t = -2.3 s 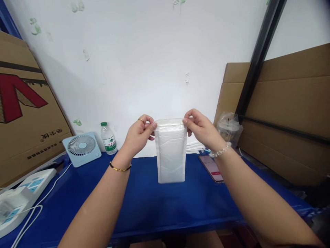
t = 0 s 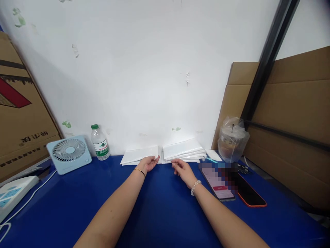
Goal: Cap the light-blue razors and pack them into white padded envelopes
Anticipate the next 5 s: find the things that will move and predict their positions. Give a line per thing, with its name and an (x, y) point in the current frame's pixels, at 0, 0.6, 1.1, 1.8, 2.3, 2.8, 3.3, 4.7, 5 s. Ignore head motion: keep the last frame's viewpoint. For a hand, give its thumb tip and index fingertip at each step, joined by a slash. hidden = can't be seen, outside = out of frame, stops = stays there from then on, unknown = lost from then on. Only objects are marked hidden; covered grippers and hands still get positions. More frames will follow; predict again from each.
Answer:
white padded envelope: (181, 148) (178, 141) (143, 172) (159, 156) (121, 152) (129, 162) (115, 190) stops
bunch of light-blue razors: hidden hidden hidden hidden (167, 172) (165, 182) (165, 192) (170, 193) (171, 193)
right hand: (174, 164)/(172, 162) (182, 158)/(179, 146) (168, 198)/(157, 194) (169, 168)/(166, 171) (173, 162)/(175, 172) (171, 169)/(173, 175) (171, 177)/(174, 182) (181, 176)/(182, 174) (178, 174)/(177, 174)

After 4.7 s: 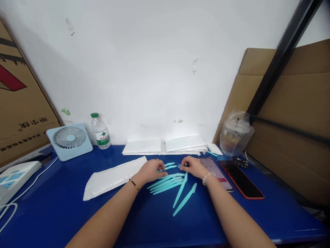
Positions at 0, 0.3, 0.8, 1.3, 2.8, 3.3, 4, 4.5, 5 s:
bunch of light-blue razors: (170, 183) (171, 182) (170, 182) (169, 185) (173, 177) (170, 178) (169, 173) (171, 177) (173, 172)
small clear razor caps: hidden hidden (181, 164) (180, 165) (181, 165) (182, 167) (183, 167) (182, 163) (183, 170)
left hand: (167, 175)/(164, 171) (168, 175)/(164, 176) (167, 169)/(164, 167) (164, 172)/(163, 174) (169, 178)/(165, 180) (180, 184)/(175, 183) (168, 172)/(165, 172) (174, 179)/(178, 169) (173, 173)/(171, 176)
right hand: (181, 167)/(183, 165) (179, 165)/(178, 165) (181, 168)/(182, 168) (182, 170)/(184, 170) (183, 177)/(186, 177) (192, 186)/(192, 184) (186, 169)/(187, 169) (184, 188)/(184, 185) (184, 174)/(186, 173)

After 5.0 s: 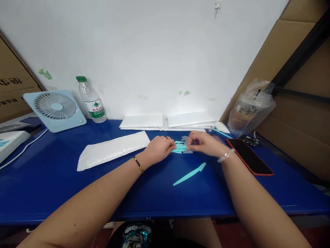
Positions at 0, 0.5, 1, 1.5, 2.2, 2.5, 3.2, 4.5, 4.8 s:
left hand: (175, 147)/(172, 151) (174, 147)/(175, 143) (176, 147)/(170, 153) (169, 134)/(169, 140) (169, 136)/(169, 140) (172, 157)/(171, 158) (169, 146)/(172, 139) (174, 143)/(173, 145) (173, 151)/(170, 151)
right hand: (187, 148)/(190, 148) (202, 172)/(199, 165) (190, 152)/(192, 151) (193, 134)/(191, 134) (187, 133)/(186, 137) (188, 152)/(188, 149) (193, 150)/(191, 150) (190, 147)/(188, 146) (191, 152)/(189, 152)

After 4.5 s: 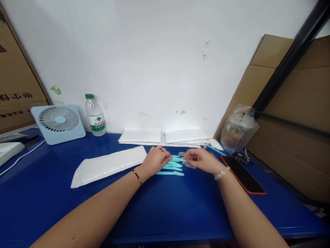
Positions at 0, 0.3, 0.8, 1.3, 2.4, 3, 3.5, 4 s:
left hand: (172, 158)/(171, 161) (171, 167)/(168, 167) (164, 167)/(163, 168) (164, 161)/(163, 164) (166, 164)/(165, 161) (165, 161)/(163, 162) (166, 162)/(165, 163) (165, 165)/(164, 163)
right hand: (188, 163)/(186, 162) (189, 168)/(187, 168) (194, 169)/(192, 169) (192, 167)/(189, 166) (194, 164)/(189, 161) (189, 164)/(189, 165) (187, 163)/(186, 165) (189, 163)/(186, 161)

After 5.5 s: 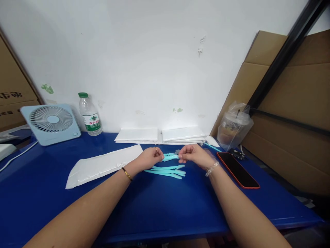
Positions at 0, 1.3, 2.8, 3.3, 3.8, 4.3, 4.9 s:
right hand: (179, 157)/(179, 157) (178, 163)/(175, 166) (186, 153)/(183, 152) (185, 158)/(185, 160) (178, 160)/(179, 162) (186, 159)/(185, 160) (187, 160)/(186, 161)

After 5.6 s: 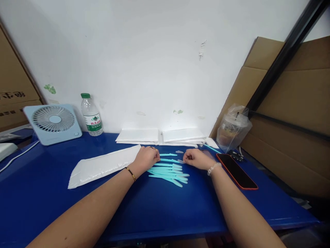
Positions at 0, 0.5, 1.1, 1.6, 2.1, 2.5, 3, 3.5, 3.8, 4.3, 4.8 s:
bunch of light-blue razors: (168, 171) (168, 171) (168, 171) (167, 172) (167, 172) (168, 172) (167, 169) (169, 169) (169, 166) (175, 150) (178, 153)
left hand: (159, 158)/(157, 161) (158, 158)/(156, 161) (159, 159)/(158, 161) (157, 154)/(157, 153) (156, 154)/(155, 156) (157, 155)/(156, 157) (162, 173)/(162, 166) (164, 172)/(164, 169) (167, 170)/(165, 167) (165, 125)/(170, 119) (161, 161)/(161, 136)
right hand: (186, 161)/(185, 163) (185, 161)/(184, 163) (182, 161)/(182, 164) (182, 153)/(181, 154) (180, 154)/(181, 156) (178, 156)/(177, 157) (176, 178)/(170, 165) (176, 172)/(172, 168) (175, 168)/(171, 164) (168, 152)/(170, 156) (170, 151)/(169, 155)

